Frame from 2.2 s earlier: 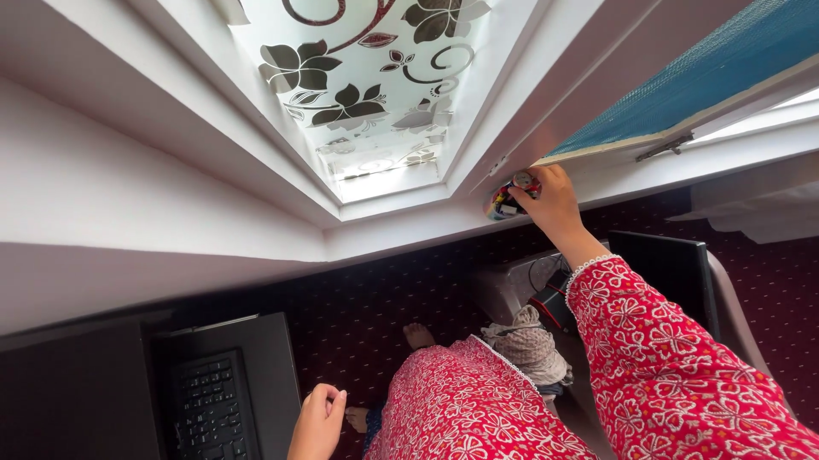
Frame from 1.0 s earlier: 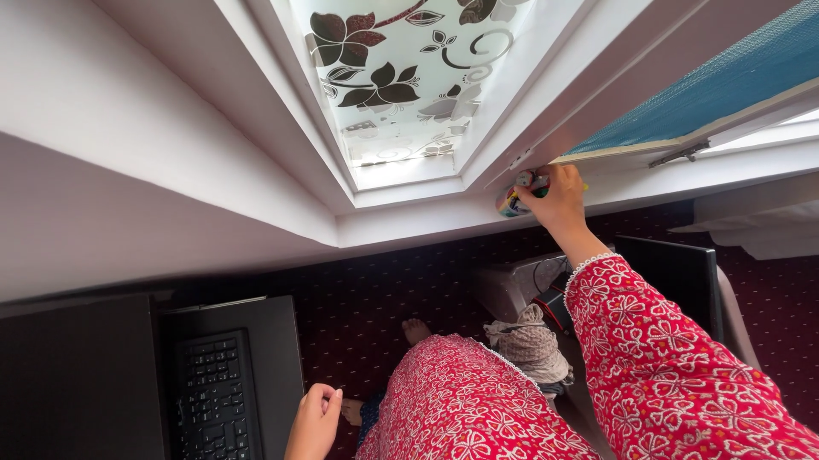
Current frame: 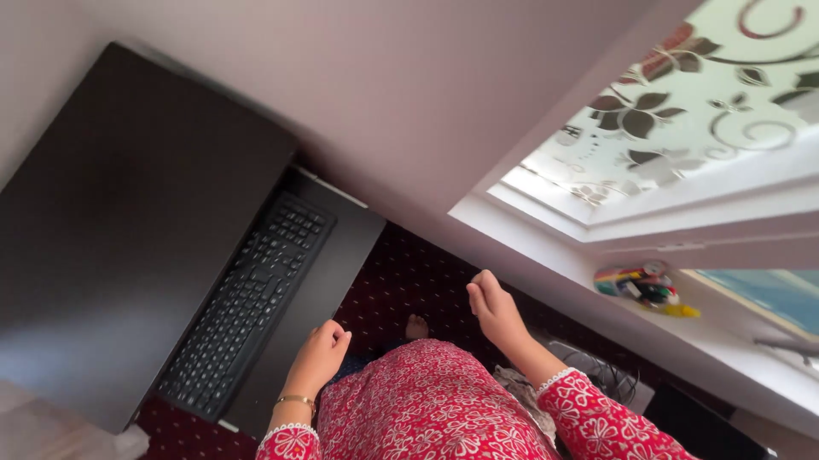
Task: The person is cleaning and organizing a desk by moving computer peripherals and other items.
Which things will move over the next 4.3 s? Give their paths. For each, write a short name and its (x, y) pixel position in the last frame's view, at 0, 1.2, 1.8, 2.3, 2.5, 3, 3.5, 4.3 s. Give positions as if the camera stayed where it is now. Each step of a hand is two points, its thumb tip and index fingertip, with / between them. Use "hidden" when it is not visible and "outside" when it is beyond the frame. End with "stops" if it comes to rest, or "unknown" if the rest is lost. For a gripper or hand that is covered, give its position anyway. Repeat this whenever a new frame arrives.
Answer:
black wired keyboard: (248, 304) (270, 252) (256, 283) (281, 297) (282, 302) (228, 353) (216, 362) (241, 343)
left hand: (347, 333)/(339, 340) (170, 351)/(165, 341) (164, 360)/(154, 356) (119, 372)/(144, 374) (112, 369)/(149, 362) (34, 401)/(72, 390) (16, 435)/(58, 417) (27, 392)/(70, 382)
right hand: (469, 286)/(474, 293) (336, 283)/(340, 261) (280, 186)/(285, 157) (308, 180)/(327, 186) (314, 188)/(338, 195) (236, 231)/(249, 224) (199, 241)/(217, 245) (253, 213)/(230, 214)

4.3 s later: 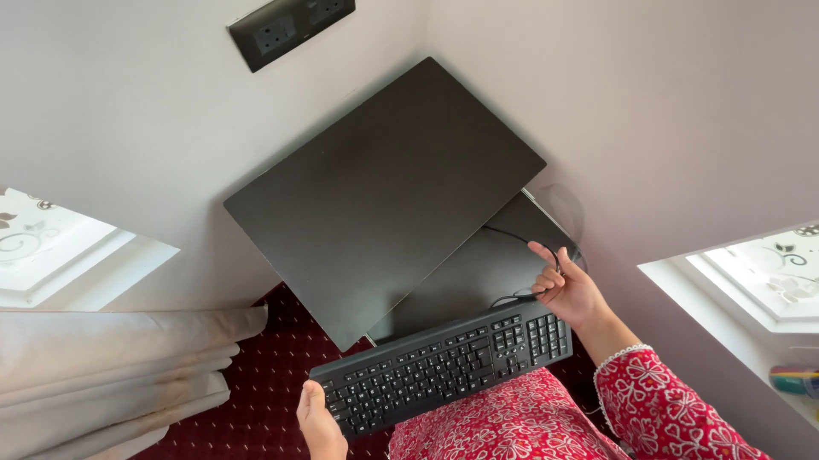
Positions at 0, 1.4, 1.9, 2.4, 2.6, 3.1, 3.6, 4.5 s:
black wired keyboard: (442, 367) hidden hidden hidden (718, 451) outside outside outside
right hand: (565, 250)/(536, 247) outside outside outside outside outside outside outside

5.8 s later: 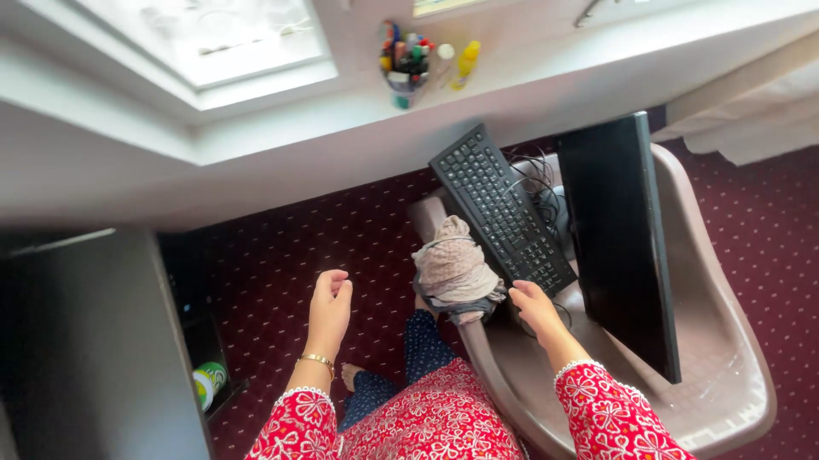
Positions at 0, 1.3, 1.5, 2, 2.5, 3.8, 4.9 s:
black sliding keyboard tray: (96, 345) (67, 417) (62, 417) outside hidden outside outside
black zip document folder: hidden hidden hidden hidden hidden outside (104, 422)
left hand: (348, 280)/(344, 272) outside outside outside outside outside outside
right hand: (512, 291)/(515, 283) (161, 373)/(210, 350) (146, 372)/(191, 362) (49, 405)/(111, 409) outside/(55, 425) outside (141, 392)/(158, 386)

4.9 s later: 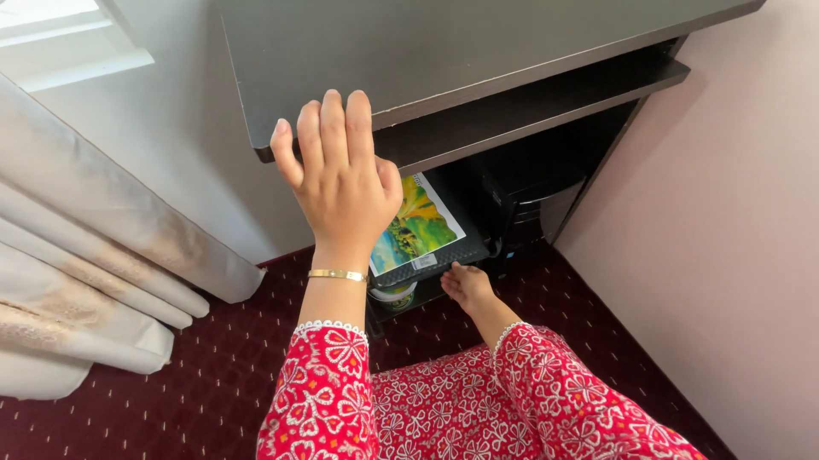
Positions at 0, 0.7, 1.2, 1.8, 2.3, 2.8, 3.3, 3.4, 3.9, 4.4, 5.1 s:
black zip document folder: (435, 245) (442, 236) (446, 247) (539, 310) (662, 361) (749, 432) (689, 439) (673, 441) (666, 448) (625, 412) (656, 438)
colourful landscape drawing book: (412, 225) (422, 215) (418, 219) (476, 282) (604, 336) (714, 401) (709, 431) (689, 430) (684, 404) (625, 355) (602, 362)
left hand: (366, 155)/(357, 98) (376, 158)/(363, 100) (375, 156)/(363, 98) (378, 212)/(339, 168) (528, 337)/(517, 314) (633, 405)/(608, 377) (595, 419)/(579, 399) (574, 419)/(562, 396) (593, 419)/(564, 399) (646, 398)/(637, 387) (578, 365)/(583, 362)
right hand: (457, 262)/(451, 271) (454, 230)/(435, 240) (470, 259)/(463, 256) (594, 336)/(580, 326) (709, 372)/(674, 352) (773, 429)/(728, 411) outside outside/(691, 459) outside/(684, 455) (681, 431)/(674, 433) (550, 432)/(564, 403)

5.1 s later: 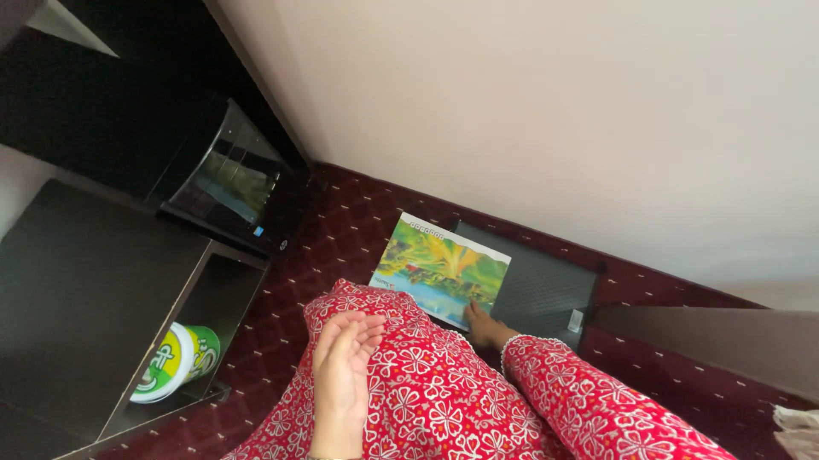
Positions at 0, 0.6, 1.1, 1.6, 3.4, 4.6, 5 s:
colourful landscape drawing book: (440, 271) (464, 272) (482, 294) stops
green and yellow plastic tub: (175, 360) (175, 360) (175, 360) (46, 362) (443, 224) outside outside
left hand: (352, 324)/(362, 315) (22, 416)/outside outside outside outside (96, 269)/(10, 297) (94, 279)/(12, 310)
right hand: (461, 339)/(467, 304) (454, 280)/(458, 274) (114, 317)/(126, 318) (76, 323)/(109, 322) (475, 236)/(467, 241) outside outside

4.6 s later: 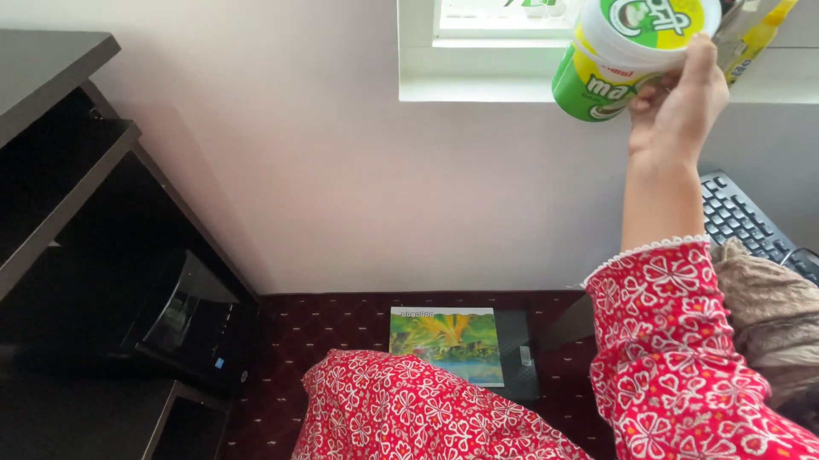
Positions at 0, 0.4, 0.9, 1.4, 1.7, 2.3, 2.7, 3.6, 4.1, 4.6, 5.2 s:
black computer tower: (160, 313) (160, 313) (160, 313) (160, 313) (160, 313) (162, 269) (151, 264) (174, 267) (154, 270) (119, 306) (83, 325)
right hand: (709, 37)/(687, 54) (713, 20)/(668, 45) (706, 49)/(666, 54) (525, 103)/(516, 98) (316, 266)/(309, 266) (168, 216)/(210, 195) (167, 221)/(201, 193) (272, 246)/(288, 218) (277, 228)/(267, 238) (284, 253)/(290, 254) (297, 253)/(301, 250)

